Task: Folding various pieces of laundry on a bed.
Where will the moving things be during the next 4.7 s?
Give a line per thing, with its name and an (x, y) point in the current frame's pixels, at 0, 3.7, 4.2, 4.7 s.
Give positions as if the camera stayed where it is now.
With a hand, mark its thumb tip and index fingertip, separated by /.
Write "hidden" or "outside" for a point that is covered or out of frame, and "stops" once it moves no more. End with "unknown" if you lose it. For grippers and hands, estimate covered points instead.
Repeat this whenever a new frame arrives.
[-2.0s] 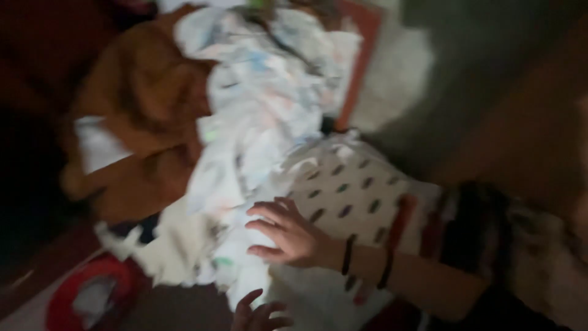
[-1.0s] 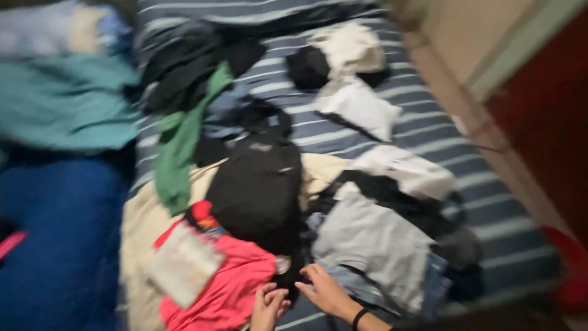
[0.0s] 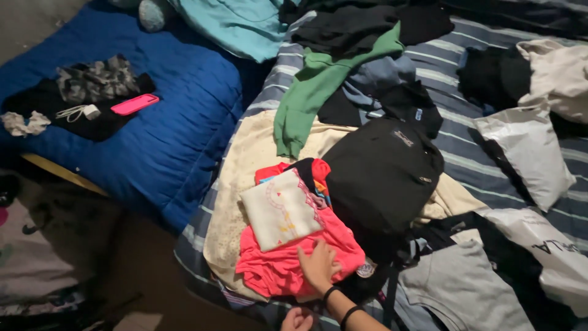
bright pink striped T-shirt: (299, 256) hidden hidden outside
left hand: (313, 310)/(309, 302) outside unknown

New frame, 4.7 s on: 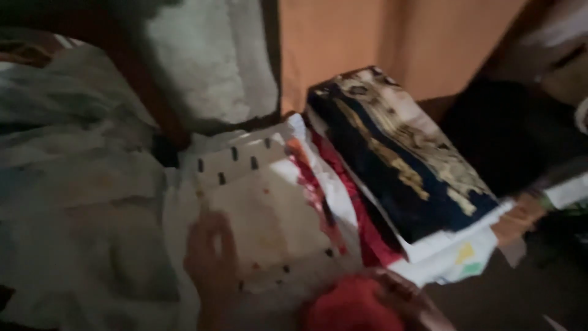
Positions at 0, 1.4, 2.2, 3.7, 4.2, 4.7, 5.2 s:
bright pink striped T-shirt: (349, 307) outside outside hidden hidden hidden hidden
folded cream embroidered cloth: (266, 221) (402, 280) hidden hidden hidden hidden hidden
left hand: (227, 228)/(220, 216) outside outside outside unknown
right hand: outside/(369, 313) outside outside unknown

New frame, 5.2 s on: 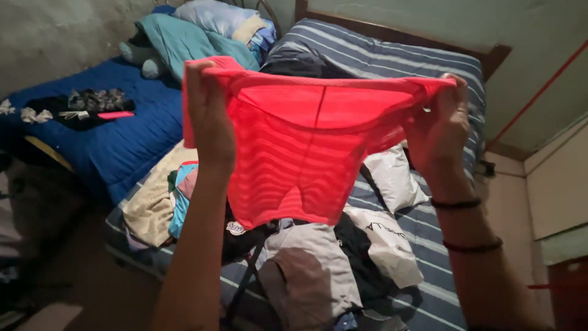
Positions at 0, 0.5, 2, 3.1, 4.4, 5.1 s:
bright pink striped T-shirt: (301, 147) (316, 174) (307, 268) (305, 266) outside hidden
left hand: (209, 74)/(212, 71) (257, 94)/(265, 91) (277, 258)/(289, 252) (287, 294)/(286, 302) outside unknown
right hand: (449, 86)/(444, 80) (408, 90)/(389, 94) (342, 258)/(333, 263) (333, 316)/(333, 291) (113, 296)/(87, 327) unknown

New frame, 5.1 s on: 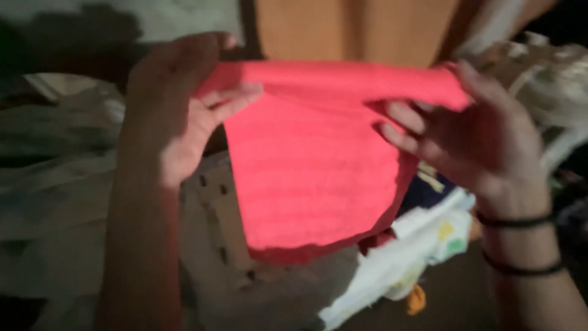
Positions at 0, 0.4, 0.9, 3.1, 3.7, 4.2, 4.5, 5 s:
bright pink striped T-shirt: (323, 158) (181, 91) (255, 205) hidden hidden hidden hidden hidden
left hand: (200, 58)/(213, 48) (132, 111)/(131, 110) (234, 268)/(239, 264) unknown
right hand: (470, 68)/(450, 69) (311, 94)/(295, 100) (343, 219)/(343, 229) outside outside outside outside outside

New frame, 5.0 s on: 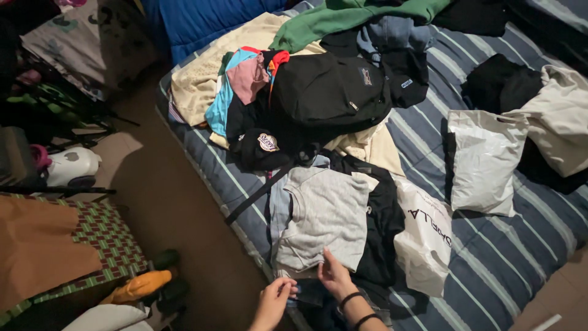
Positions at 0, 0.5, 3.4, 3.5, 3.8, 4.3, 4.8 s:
light gray T-shirt: (325, 219) (328, 209) hidden outside outside outside outside
right hand: (328, 249)/(327, 251) (325, 234)/(322, 233) unknown

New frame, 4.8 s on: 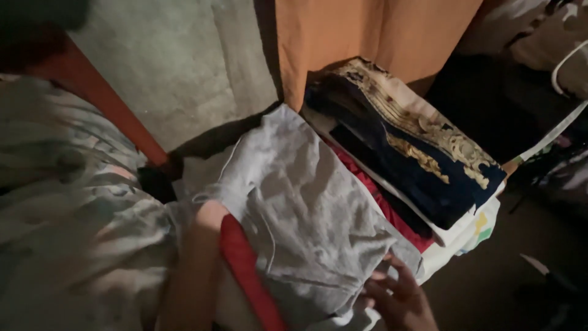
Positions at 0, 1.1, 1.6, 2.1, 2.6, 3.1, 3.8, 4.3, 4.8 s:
light gray T-shirt: (303, 216) (296, 216) (302, 229) (313, 237) (291, 227) (288, 225) (290, 228) (290, 228) hidden
left hand: (251, 182)/(269, 182) (292, 250)/(316, 247) (273, 291)/(268, 296) (248, 163)/(240, 162) (234, 169)/(208, 157) (327, 268)/(285, 225) (321, 239)/(299, 197) (368, 317)/(369, 253) outside
right hand: (374, 291)/(381, 260) (393, 281)/(397, 249) (377, 268)/(358, 257) (367, 274)/(366, 257) (357, 288)/(353, 269) (389, 263)/(389, 246) (359, 299)/(359, 265) outside outside

